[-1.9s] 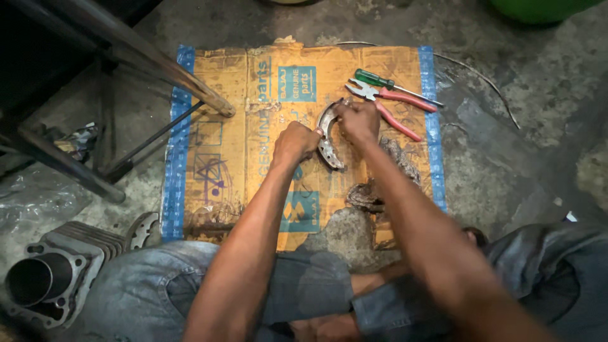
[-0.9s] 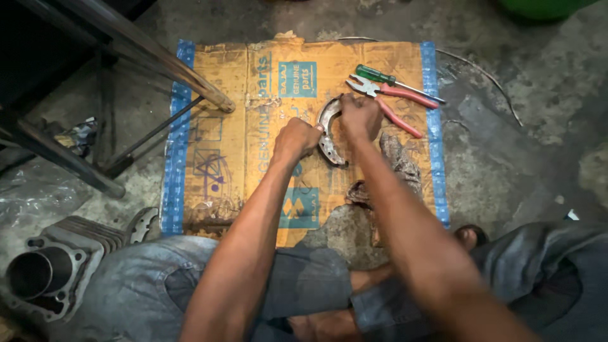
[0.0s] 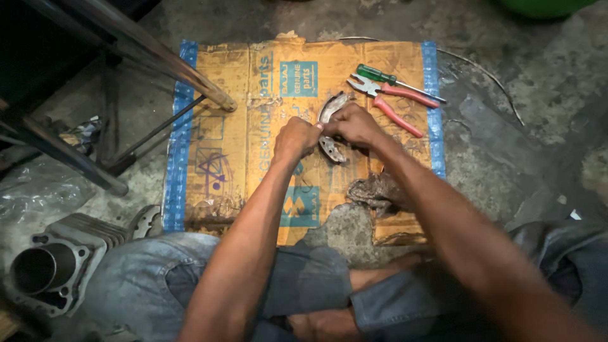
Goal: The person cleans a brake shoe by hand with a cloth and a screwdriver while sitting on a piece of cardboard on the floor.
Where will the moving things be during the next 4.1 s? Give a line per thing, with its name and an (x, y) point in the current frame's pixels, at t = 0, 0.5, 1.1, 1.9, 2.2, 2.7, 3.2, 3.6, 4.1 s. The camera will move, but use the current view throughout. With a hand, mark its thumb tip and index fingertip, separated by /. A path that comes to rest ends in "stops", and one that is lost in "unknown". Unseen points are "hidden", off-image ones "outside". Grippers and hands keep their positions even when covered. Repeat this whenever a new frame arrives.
curved metal brake shoe: (324, 125) (323, 129) (329, 133) (313, 145) (316, 144) (314, 138) (320, 135) stops
small piece of sandpaper: hidden hidden (375, 135) (345, 135) (336, 144) (338, 136) (328, 147) hidden hidden
left hand: (322, 124)/(310, 144) (318, 130)/(306, 138) (316, 148)/(319, 156) (284, 124)/(283, 116) (309, 115)/(295, 112) (301, 113)/(291, 118) (312, 125)/(307, 123) (336, 180)/(312, 113) (332, 175)/(316, 110)
right hand: (324, 129)/(330, 136) (334, 154)/(346, 151) (371, 138)/(389, 141) (347, 142)/(354, 141) (335, 149)/(336, 152) (341, 132)/(346, 148) (327, 144)/(339, 156) (325, 146)/(333, 139) (325, 142)/(344, 154)

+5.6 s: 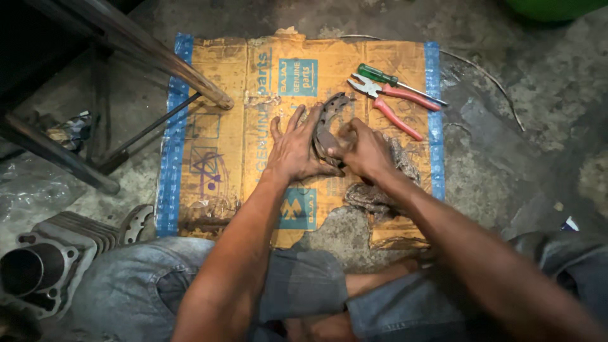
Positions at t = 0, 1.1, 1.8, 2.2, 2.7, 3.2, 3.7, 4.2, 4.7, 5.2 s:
small piece of sandpaper: (327, 143) (328, 150) (328, 145) (332, 156) (331, 152) (326, 142) (327, 143) (327, 146) (336, 149) (332, 149)
right hand: (331, 153)/(342, 137) (355, 176)/(326, 148) (358, 172)/(329, 146) (358, 178)/(326, 148) (348, 180)/(327, 142) (355, 175)/(331, 146) (347, 173)/(331, 142) (356, 171)/(329, 143) (358, 174)/(333, 145) (351, 180)/(330, 148)

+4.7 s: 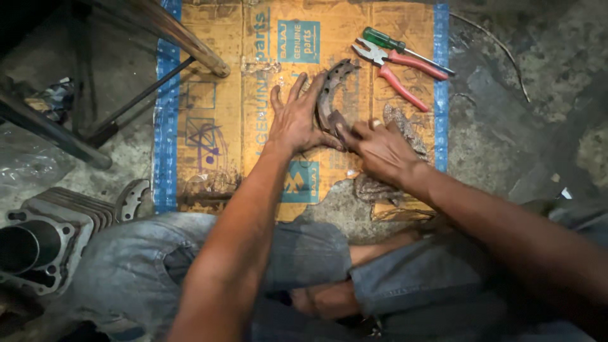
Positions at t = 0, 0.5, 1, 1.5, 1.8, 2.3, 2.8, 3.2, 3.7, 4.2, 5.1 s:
small piece of sandpaper: (337, 122) (333, 122) (325, 115) (327, 118) (325, 116) (336, 125) (331, 117) (332, 119) (350, 107) (335, 131) (336, 129)
right hand: (359, 147)/(334, 118) (352, 153)/(331, 120) (358, 150)/(332, 120) (355, 144)/(332, 119) (353, 145)/(330, 118) (358, 144)/(330, 116) (356, 151)/(336, 129) (350, 136)/(343, 127) (348, 115)/(350, 101) (325, 116)/(335, 116) (327, 119)/(337, 121)

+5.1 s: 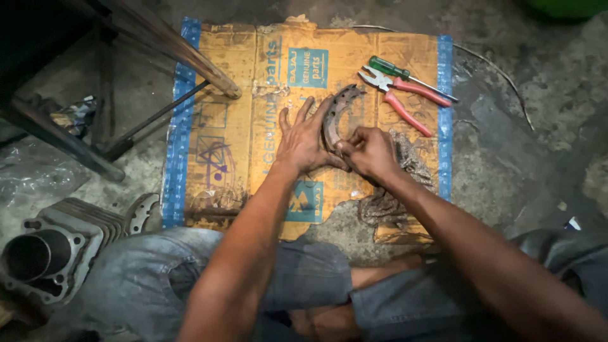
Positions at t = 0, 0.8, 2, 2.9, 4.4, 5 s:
right hand: (335, 139)/(344, 141) (337, 140)/(347, 142) (338, 134)/(348, 134) (339, 140)/(349, 142) (336, 112)/(351, 113) (343, 107)/(350, 109)

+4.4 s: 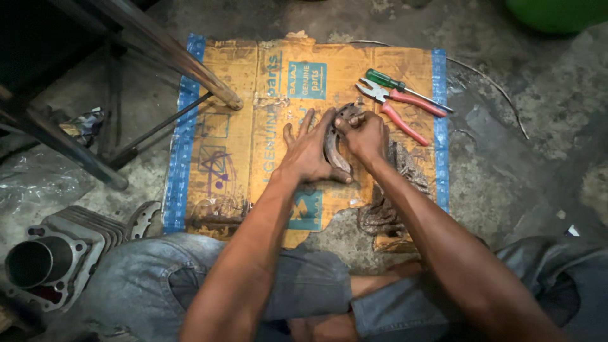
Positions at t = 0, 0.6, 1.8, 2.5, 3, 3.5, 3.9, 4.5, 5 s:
small piece of sandpaper: hidden hidden hidden hidden hidden hidden (337, 152) (340, 154) (348, 161)
right hand: (337, 123)/(351, 125) (343, 118)/(350, 120) (342, 117)/(353, 121) (336, 123)/(346, 125) (339, 127)/(350, 131) (340, 155)/(352, 152) (338, 152)/(353, 155) (336, 152)/(354, 159) (333, 153)/(355, 161)

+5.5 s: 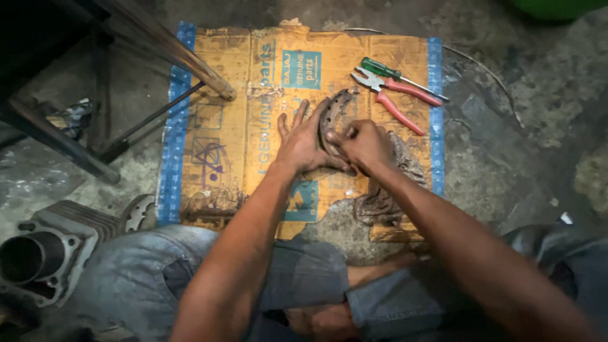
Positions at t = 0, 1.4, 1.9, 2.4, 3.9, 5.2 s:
small piece of sandpaper: (333, 143) (339, 148) (349, 116) (334, 130) (332, 128) (332, 116)
left hand: (347, 172)/(325, 100) (345, 171)/(326, 100) (346, 172)/(326, 98) (340, 161)/(324, 100) (340, 156)/(322, 96) (324, 131)/(327, 104)
right hand: (334, 143)/(353, 152) (336, 149)/(351, 153) (351, 116)/(361, 106) (338, 151)/(334, 121) (343, 156)/(328, 126) (337, 120)/(336, 111)

